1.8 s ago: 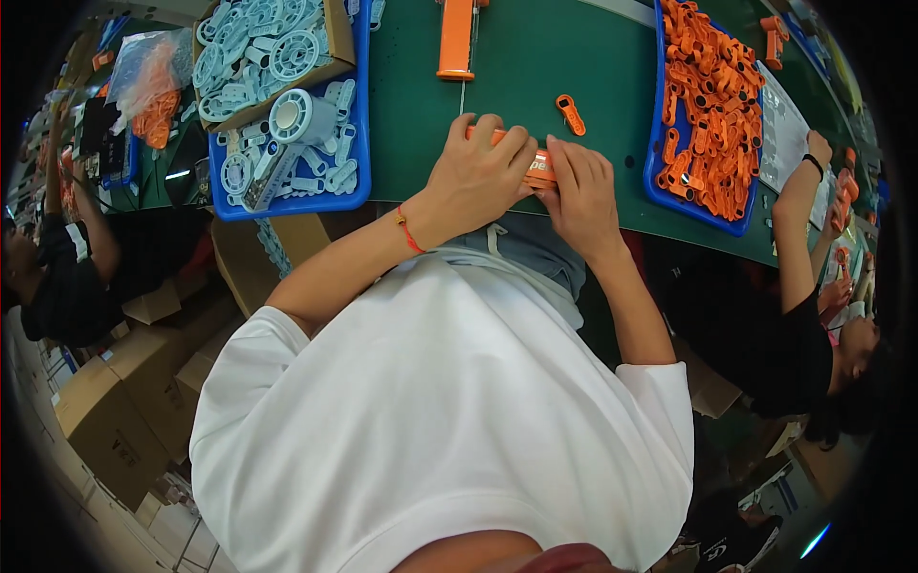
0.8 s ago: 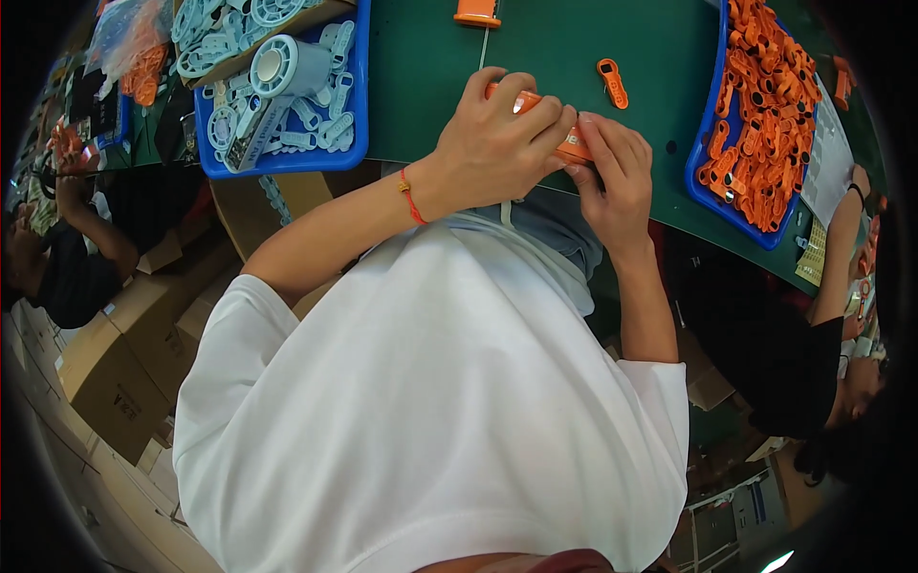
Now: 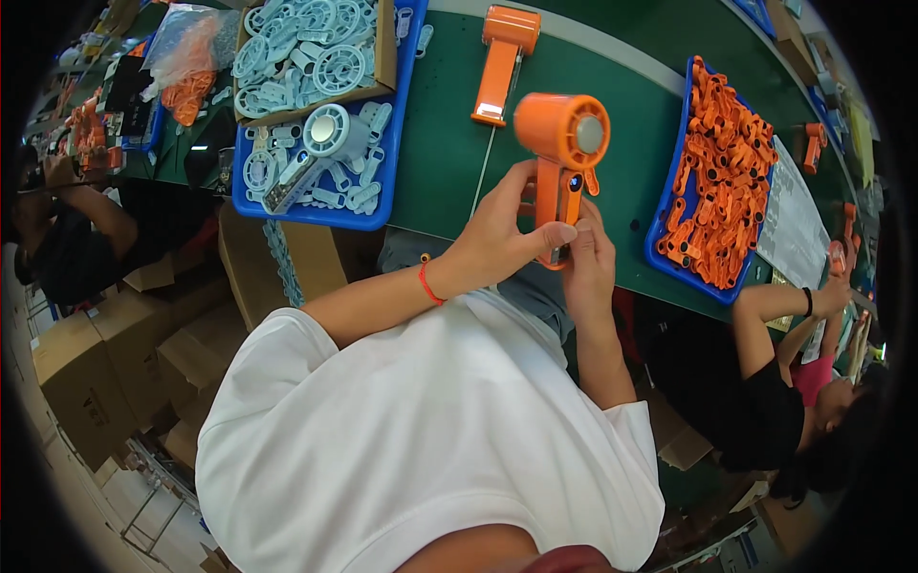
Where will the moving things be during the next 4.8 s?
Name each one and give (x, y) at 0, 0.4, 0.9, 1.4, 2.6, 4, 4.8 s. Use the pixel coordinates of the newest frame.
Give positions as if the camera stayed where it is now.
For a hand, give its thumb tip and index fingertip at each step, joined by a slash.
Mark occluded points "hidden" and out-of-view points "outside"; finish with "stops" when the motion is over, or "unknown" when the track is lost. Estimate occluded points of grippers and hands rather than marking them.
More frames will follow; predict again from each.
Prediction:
orange handheld fan: (559, 169) outside (737, 62) stops
orange handheld fan: hidden outside outside hidden (542, 177) (575, 196) (560, 177)
small orange cover plate: hidden hidden hidden (605, 209) (550, 213) (563, 233) (589, 220)
left hand: (571, 232)/(555, 166) outside outside unknown
right hand: (578, 220)/(562, 195) (674, 201)/(686, 173) (695, 224)/(701, 210) (612, 219)/(613, 193) (551, 214)/(559, 199) (579, 228)/(564, 181) (549, 214)/(553, 216)

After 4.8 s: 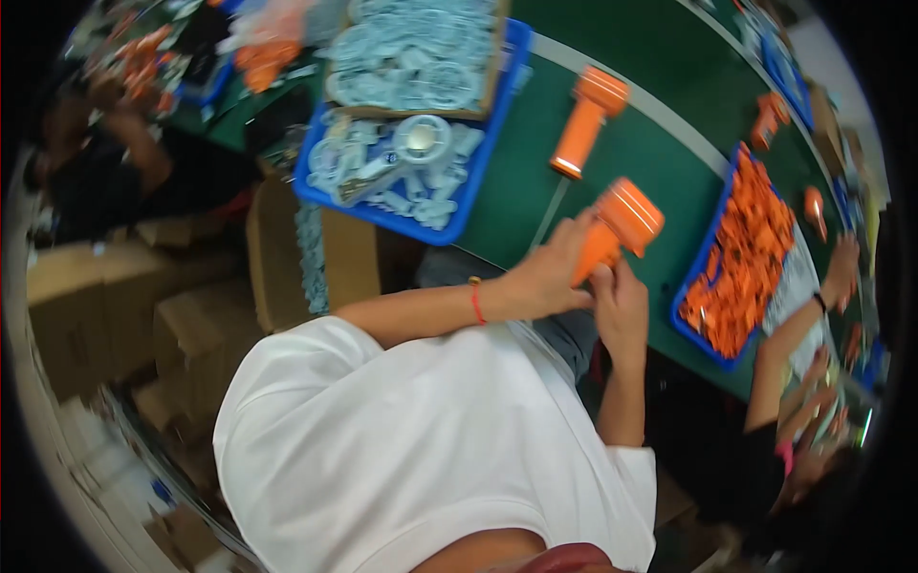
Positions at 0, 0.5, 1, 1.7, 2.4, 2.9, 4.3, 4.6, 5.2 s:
orange handheld fan: (614, 232) (589, 197) (583, 212) (608, 227) (615, 242) (623, 253) (668, 296) (656, 301) (582, 260)
small orange cover plate: (635, 275) (648, 270) (615, 268) (606, 261) (603, 272) (601, 284) hidden hidden hidden
left hand: (588, 299)/(589, 208) (591, 265)/(587, 202) (584, 260)/(580, 217) (606, 295)/(598, 212) (593, 292)/(592, 241) (595, 298)/(602, 243) (567, 253)/(573, 203) (555, 236)/(561, 234) (574, 288)/(595, 256)
right hand: (599, 263)/(599, 265) (641, 275)/(630, 288) (609, 276)/(623, 270) (612, 264)/(615, 251) (614, 266)/(620, 231) (620, 279)/(619, 219) (629, 277)/(661, 263) (610, 259)/(626, 259) (586, 298)/(606, 254)

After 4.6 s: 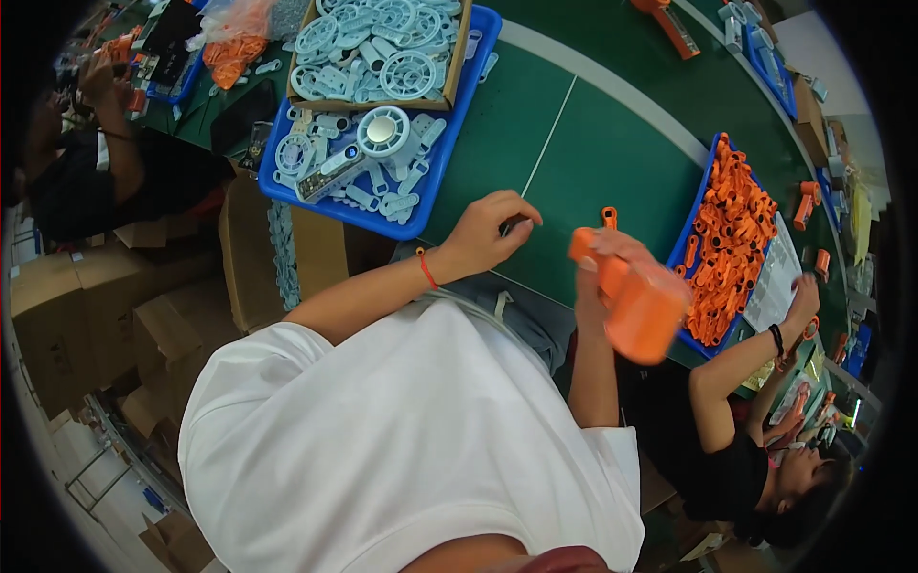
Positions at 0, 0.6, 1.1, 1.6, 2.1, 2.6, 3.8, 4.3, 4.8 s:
orange handheld fan: (631, 289) (553, 248) (551, 246) (549, 244) (563, 226) (641, 19) (762, 155) stops
orange handheld fan: hidden hidden hidden hidden hidden outside (617, 18) (575, 188) (584, 195)
small orange cover plate: (610, 218) (610, 218) (610, 218) (610, 218) (610, 218) (610, 218) (610, 221) (603, 228) (588, 232)
left hand: (525, 225)/(531, 223) (546, 277)/(567, 244) (546, 274)/(570, 242) (546, 258)/(557, 235) (593, 253)/(593, 161) (659, 33)/(628, 14) outside (576, 241)/(566, 184) (576, 263)/(563, 177)
right hand: (582, 248)/(598, 247) (559, 288)/(578, 242) (559, 274)/(582, 242) (551, 270)/(575, 243) (577, 270)/(591, 240) (720, 150)/(715, 139) (599, 231)/(606, 202) (592, 236)/(599, 206) (584, 239)/(591, 219)

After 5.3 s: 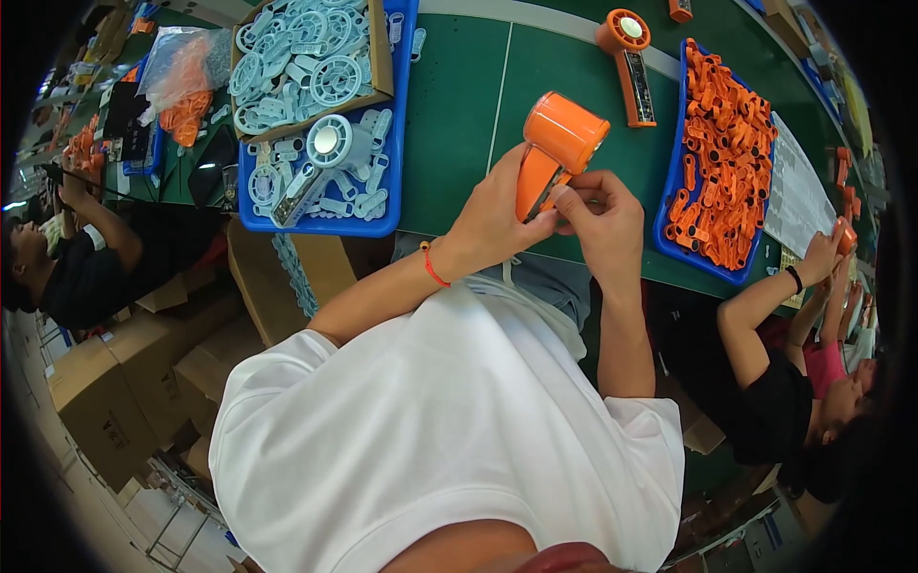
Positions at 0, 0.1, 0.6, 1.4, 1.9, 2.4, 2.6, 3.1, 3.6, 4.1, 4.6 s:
orange handheld fan: (554, 155) (556, 158) (575, 164) (541, 187) (543, 189) (543, 190) (544, 185) (561, 142) outside outside outside
orange handheld fan: hidden hidden hidden hidden hidden hidden hidden hidden outside outside (520, 28)
small orange cover plate: (556, 188) (554, 191) hidden hidden hidden hidden hidden (562, 164) hidden hidden hidden
small orange cover plate: hidden hidden hidden hidden hidden hidden hidden hidden hidden (695, 173) (600, 179)
left hand: (556, 218)/(533, 144) (554, 217)/(537, 149) (557, 221)/(554, 149) (545, 213)/(555, 169) (541, 212)/(554, 178) (544, 192)/(549, 177) (543, 194)/(548, 179) (568, 188)/(555, 147) outside outside (547, 65)/(529, 17)
right hand: (557, 187)/(565, 178) (554, 190)/(562, 183) (554, 197)/(551, 146) (561, 214)/(565, 164) (560, 216)/(568, 178) (558, 210)/(571, 176) (561, 207)/(574, 173) (632, 176)/(632, 159) (693, 172)/(702, 146) (698, 193)/(703, 183) (601, 184)/(605, 159)

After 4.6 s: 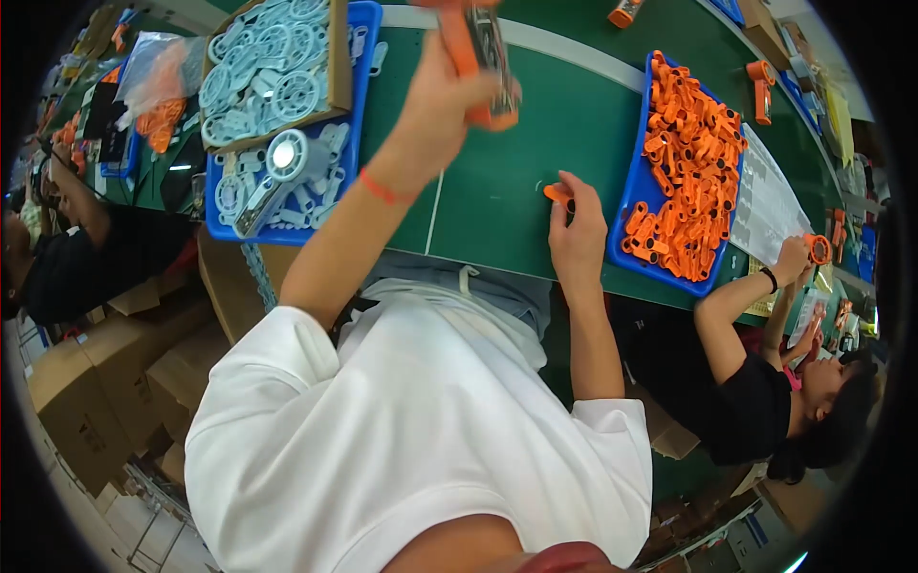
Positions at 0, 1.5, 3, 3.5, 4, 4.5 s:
orange handheld fan: (470, 46) (502, 169) (518, 178) (511, 166) (517, 167) (524, 179)
small orange cover plate: (558, 193) (512, 206) (513, 214) (514, 204) (520, 203) (523, 217)
left hand: (499, 81)/(487, 32) (513, 241)/(486, 162) (510, 246)/(501, 189) (507, 229)/(493, 143) (515, 233)/(499, 165) (515, 248)/(510, 180)
right hand: (558, 198)/(564, 174) (514, 202)/(522, 192) (518, 207)/(513, 188) (513, 197)/(518, 209) (519, 197)/(523, 216) (526, 222)/(518, 183)

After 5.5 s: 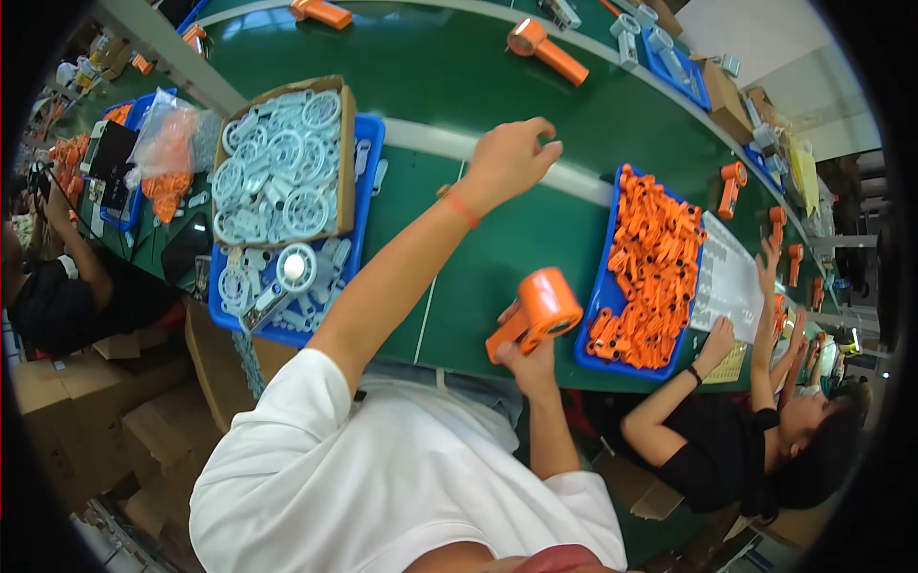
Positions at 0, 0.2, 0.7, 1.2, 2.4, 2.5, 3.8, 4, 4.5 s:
orange handheld fan: (534, 315) (530, 330) (511, 340) (497, 336) (489, 303) (491, 303) (499, 306) stops
orange handheld fan: (545, 50) (549, 54) (551, 107) (486, 266) stops
left hand: (558, 150)/(548, 136) (591, 97)/(579, 67) (560, 145)/(560, 115) (470, 364)/(478, 291) (480, 355)/(458, 294) (477, 354)/(459, 296) (483, 364)/(469, 299) (487, 365)/(471, 298) (490, 362)/(476, 298)
right hand: (498, 344)/(510, 314) (486, 347)/(505, 315) (479, 328)/(486, 319) (514, 342)/(496, 321) (483, 330)/(489, 328) (479, 331)/(493, 322) (489, 339)/(490, 320) (501, 330)/(502, 322) (506, 322)/(502, 329)

